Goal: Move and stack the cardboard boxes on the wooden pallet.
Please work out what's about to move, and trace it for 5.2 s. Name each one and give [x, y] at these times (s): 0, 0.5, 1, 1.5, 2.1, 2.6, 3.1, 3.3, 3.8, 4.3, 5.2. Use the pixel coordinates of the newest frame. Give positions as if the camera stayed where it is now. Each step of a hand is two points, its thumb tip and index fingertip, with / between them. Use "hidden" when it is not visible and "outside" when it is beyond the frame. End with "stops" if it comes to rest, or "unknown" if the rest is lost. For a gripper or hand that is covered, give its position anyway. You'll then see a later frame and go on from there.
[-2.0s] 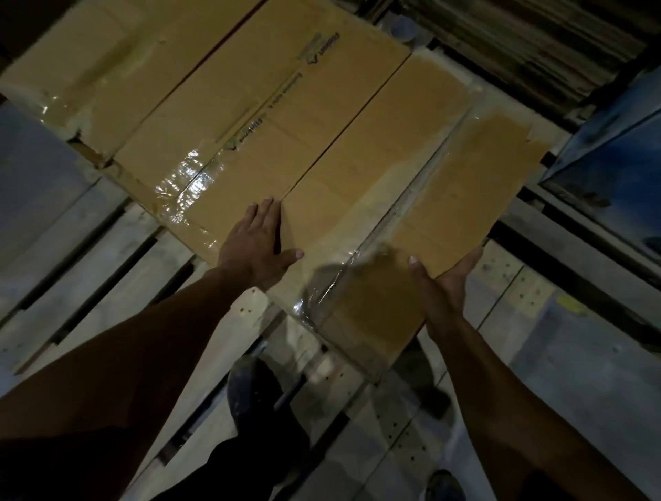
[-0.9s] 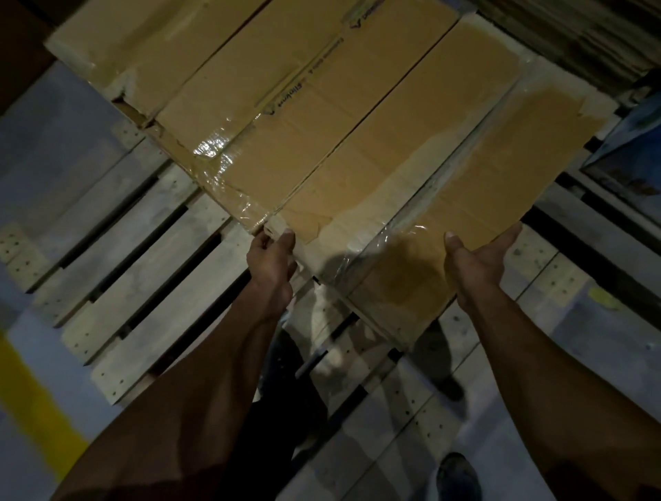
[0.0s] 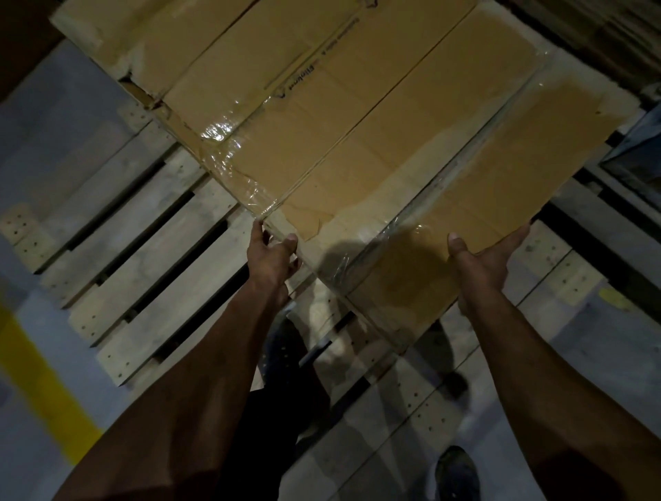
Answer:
brown cardboard box with pale tape marks: [449, 163] [451, 166] [421, 185] stops
left hand: [292, 239]/[266, 217] [290, 241]/[278, 224] [382, 408]/[353, 369] unknown
right hand: [455, 232]/[530, 229] [453, 237]/[531, 228] [604, 428]/[591, 388] unknown

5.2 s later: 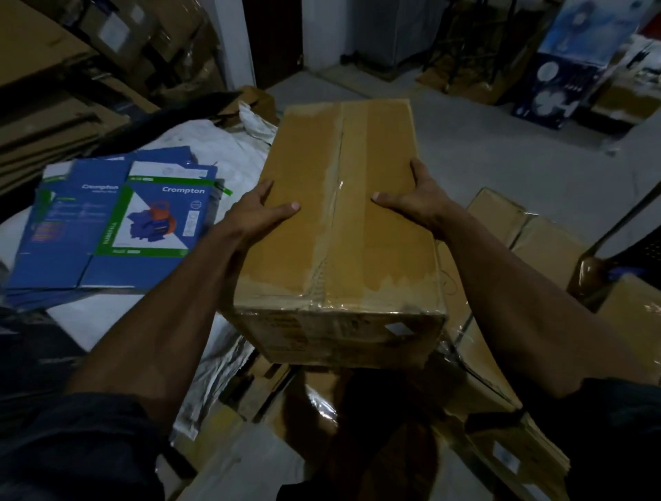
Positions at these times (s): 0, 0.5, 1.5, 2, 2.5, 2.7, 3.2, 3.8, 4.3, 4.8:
taped brown boAt cardboard box: [341, 222] [338, 288] outside outside hidden hidden outside outside outside outside
left hand: [299, 203]/[268, 179] [299, 310]/[245, 267] outside unknown
right hand: [371, 194]/[412, 160] [397, 286]/[426, 220] outside outside unknown

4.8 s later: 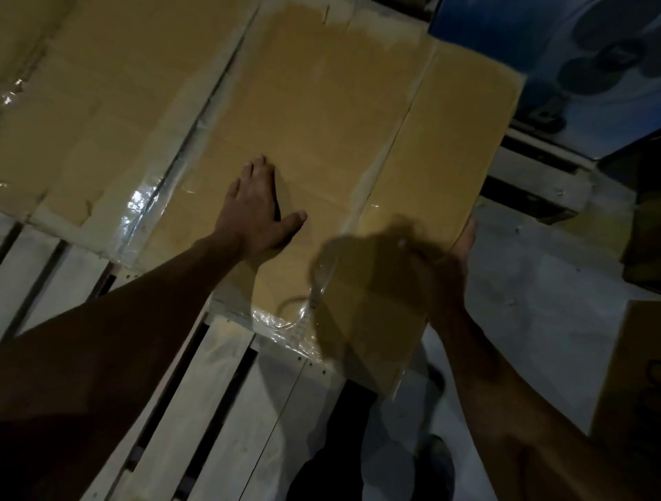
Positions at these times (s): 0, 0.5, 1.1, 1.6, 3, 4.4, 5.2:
taped brown boAt cardboard box: [374, 196] [372, 198] [368, 193] [376, 185] [408, 240] hidden [481, 175]
left hand: [304, 210]/[264, 159] [269, 250]/[250, 190] [239, 299]/[234, 252] [244, 298]/[226, 249] [343, 429]/[317, 364] unknown
right hand: [397, 243]/[469, 214] [386, 277]/[443, 252] [362, 330]/[426, 294] [361, 330]/[419, 294] [492, 462]/[519, 403] unknown

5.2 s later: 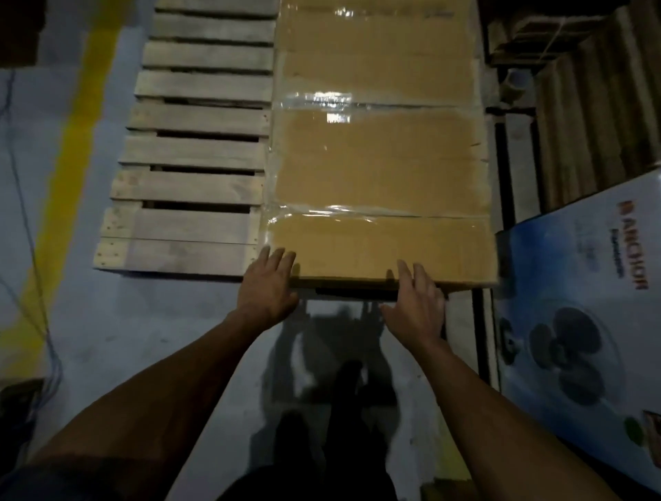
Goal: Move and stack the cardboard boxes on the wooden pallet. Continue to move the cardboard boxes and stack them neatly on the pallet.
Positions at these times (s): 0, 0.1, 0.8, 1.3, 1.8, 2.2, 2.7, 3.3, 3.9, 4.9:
taped brown boAt cardboard box: [379, 219] [376, 223] [375, 225] [374, 221] [374, 213] [374, 212] [327, 212] stops
left hand: [299, 291]/[289, 248] [303, 292]/[295, 249] [302, 281]/[291, 239] [299, 277]/[291, 233] [299, 269]/[291, 225] [299, 268]/[291, 224] [286, 298]/[270, 271] outside/[98, 499] outside outside
right hand: [381, 303]/[404, 260] [380, 300]/[399, 257] [382, 285]/[399, 247] [384, 280]/[398, 241] [382, 273]/[397, 233] [382, 272]/[397, 232] [372, 314]/[386, 284] [216, 499]/[258, 427] outside outside

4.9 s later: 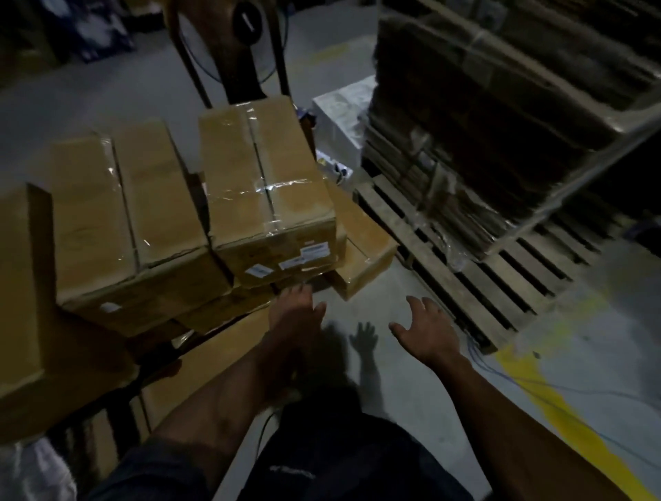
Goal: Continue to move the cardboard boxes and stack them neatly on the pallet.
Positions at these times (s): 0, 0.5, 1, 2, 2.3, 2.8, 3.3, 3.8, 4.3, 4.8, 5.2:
brown cardboard box with clear tape and labels: [266, 191] [266, 191] [263, 180] [271, 201] [284, 201] [311, 225] [342, 295] [417, 453] outside outside outside
left hand: [324, 300]/[312, 290] [264, 199]/[246, 204] [232, 158]/[215, 172] [238, 156]/[205, 152] [253, 164]/[213, 161] [321, 202]/[266, 219] [380, 310]/[338, 345] outside outside outside outside
right hand: [391, 321]/[410, 295] [350, 224]/[372, 206] [321, 171]/[344, 168] [290, 165]/[306, 163] [312, 159]/[323, 157] unknown

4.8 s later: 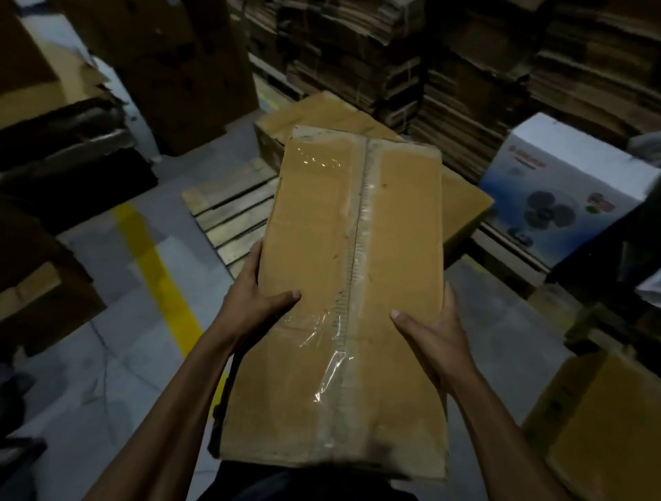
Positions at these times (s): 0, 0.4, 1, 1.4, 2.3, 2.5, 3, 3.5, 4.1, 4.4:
brown cardboard box with clear tape and labels: [349, 294] [174, 231] [83, 157] [78, 106] [116, 85] [134, 92] [179, 127] [207, 149] [215, 154] [215, 154]
left hand: [302, 291]/[274, 236] [127, 245]/[103, 205] [36, 160]/[17, 138] [40, 104]/[31, 90] [101, 71]/[114, 67] [123, 76]/[137, 75] [170, 114]/[181, 111] [193, 138]/[203, 134] [202, 145]/[211, 142] [202, 145]/[212, 140]
right hand: [391, 313]/[433, 272] [202, 249]/[259, 211] [113, 166]/[162, 141] [103, 113]/[143, 96] [120, 90]/[155, 91] [138, 91]/[174, 100] [181, 134]/[209, 142] [206, 163]/[227, 164] [211, 164]/[233, 168] [214, 167]/[235, 169]

